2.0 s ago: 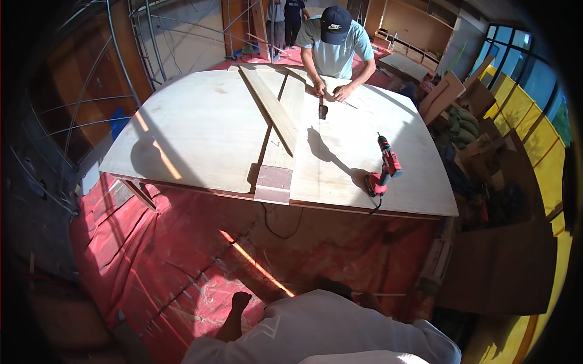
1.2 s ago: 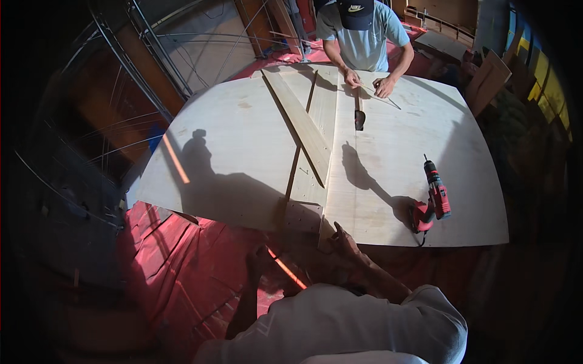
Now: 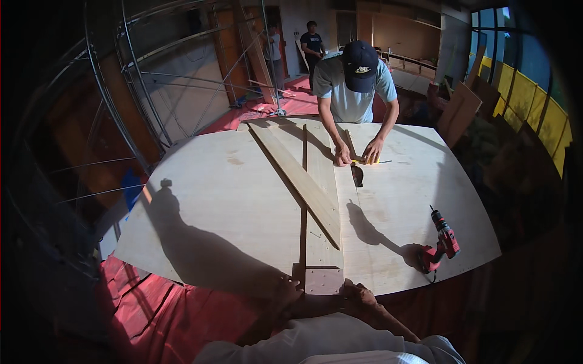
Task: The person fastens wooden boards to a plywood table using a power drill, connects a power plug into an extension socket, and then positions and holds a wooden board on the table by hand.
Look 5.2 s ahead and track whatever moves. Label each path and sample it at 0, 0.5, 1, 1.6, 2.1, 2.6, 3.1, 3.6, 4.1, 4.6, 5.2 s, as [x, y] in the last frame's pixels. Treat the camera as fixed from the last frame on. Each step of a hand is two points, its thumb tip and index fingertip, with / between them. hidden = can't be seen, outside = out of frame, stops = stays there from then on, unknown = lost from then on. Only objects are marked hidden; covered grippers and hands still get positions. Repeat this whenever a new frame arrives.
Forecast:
right hand: [349, 289]/[346, 287] [348, 291]/[344, 292] [355, 289]/[352, 290] [350, 290]/[347, 294] [346, 293]/[346, 289] [345, 295]/[346, 292] [348, 292]/[346, 287] [354, 288]/[349, 290] [353, 287]/[347, 287] [393, 232]/[400, 211] [423, 212]/[462, 173]

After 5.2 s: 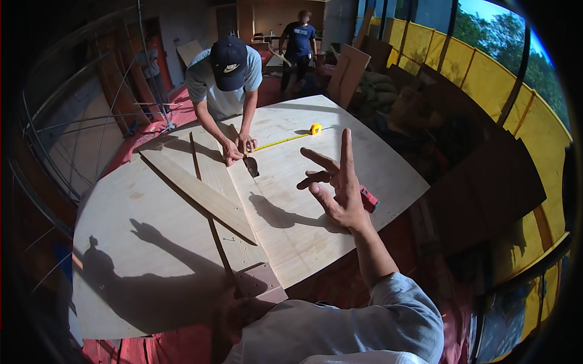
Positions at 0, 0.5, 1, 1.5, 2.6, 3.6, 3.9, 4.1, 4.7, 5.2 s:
left hand: [249, 299]/[241, 290] [248, 300]/[239, 288] [250, 300]/[239, 286] [250, 297]/[241, 284] [252, 298]/[241, 287] [250, 301]/[239, 291] [246, 298]/[235, 287] [245, 295]/[234, 285] [250, 298]/[237, 289] [243, 286]/[238, 292]
right hand: [308, 188]/[341, 133] [311, 228]/[293, 209] [289, 294]/[285, 279] [290, 297]/[288, 289] [283, 299]/[281, 295] [281, 296]/[276, 287] [283, 296]/[279, 287] [290, 297]/[286, 287] [291, 299]/[286, 288] [280, 300]/[269, 283]

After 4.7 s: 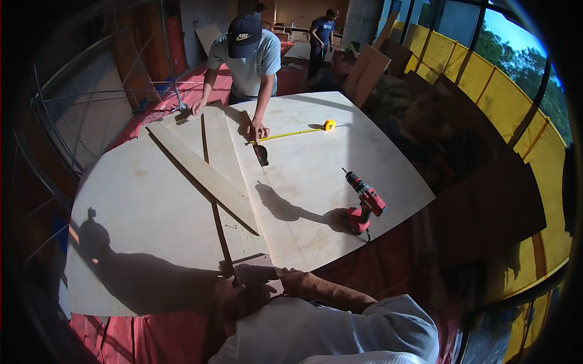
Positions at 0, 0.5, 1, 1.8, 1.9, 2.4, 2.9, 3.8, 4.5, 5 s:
wooden board jig with diagonal brace and end block: [230, 198] [232, 200] [234, 199] [238, 198] [242, 197] [251, 196] stops
left hand: [246, 287]/[233, 277] [240, 275]/[234, 280] [238, 276]/[236, 281] [247, 278]/[245, 280] [251, 277]/[248, 279] [258, 274]/[254, 275] stops
right hand: [287, 293]/[284, 282] [276, 293]/[267, 275] [279, 282]/[278, 266] [282, 277]/[285, 259] [285, 276]/[288, 259] [292, 273]/[295, 257] stops

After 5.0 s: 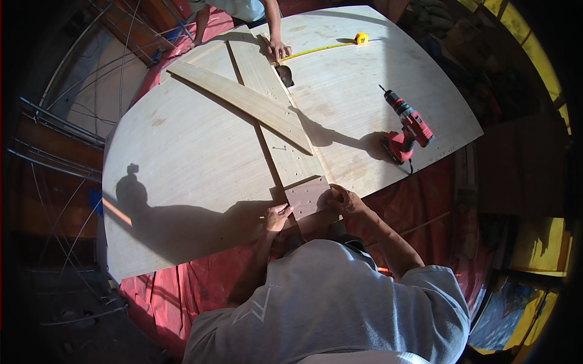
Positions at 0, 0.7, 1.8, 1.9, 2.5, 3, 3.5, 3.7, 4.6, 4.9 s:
red cordless drill: [410, 127] [410, 127] [410, 127] [410, 127] [410, 127] [410, 127] [409, 126] [398, 139] [303, 214] [320, 214]
left hand: [293, 207]/[286, 203] [296, 208]/[288, 202] [296, 206]/[288, 201] [299, 205]/[291, 200] [295, 205]/[286, 199] [282, 203]/[281, 204] [253, 214]/[255, 215] [247, 220]/[244, 217] [310, 230]/[294, 194] [325, 226]/[311, 191]
right hand: [329, 204]/[331, 185] [331, 204]/[332, 185] [332, 204]/[329, 185] [335, 204]/[332, 184] [370, 187]/[370, 183] [398, 168]/[404, 165] [401, 132]/[403, 125] [391, 147]/[395, 138] [312, 230]/[303, 209] [330, 231]/[317, 215]

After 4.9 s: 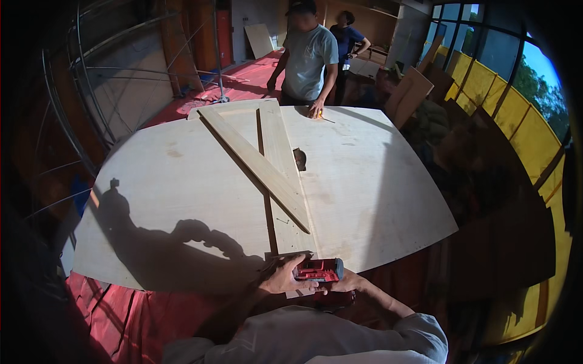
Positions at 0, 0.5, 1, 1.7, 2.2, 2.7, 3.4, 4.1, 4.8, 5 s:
red cordless drill: [318, 271] [334, 242] [312, 211] [300, 198] [302, 201] [292, 191] [282, 196] [292, 194] stops
small metal screw: [282, 220] [282, 220] [283, 224] [290, 220] [293, 225] [297, 217] [288, 220] [285, 219] hidden hidden
left hand: [317, 285]/[309, 256] [270, 260]/[261, 248] [283, 227]/[279, 221] [294, 220]/[292, 217] [294, 226]/[291, 223] [301, 219]/[297, 217] [295, 221]/[292, 218] [301, 174]/[299, 174] [299, 177]/[298, 177] [297, 176]/[297, 177]
right hand: [318, 291]/[308, 277] [354, 261]/[349, 240] [323, 222]/[324, 213] [312, 214]/[312, 205] [315, 220]/[314, 211] [310, 206]/[311, 200] [309, 208]/[307, 201] [305, 206]/[303, 202] stops

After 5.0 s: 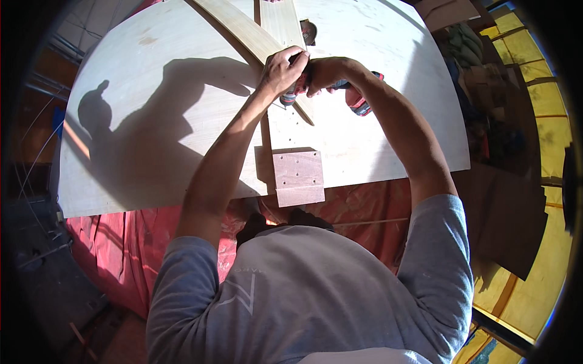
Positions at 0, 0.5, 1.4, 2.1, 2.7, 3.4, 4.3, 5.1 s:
left hand: [306, 54]/[305, 54] [310, 58]/[308, 53] [302, 56]/[303, 54] [302, 54]/[302, 54] [303, 52]/[303, 54] [302, 54]/[301, 56] [296, 58]/[297, 64] [286, 67]/[290, 66]

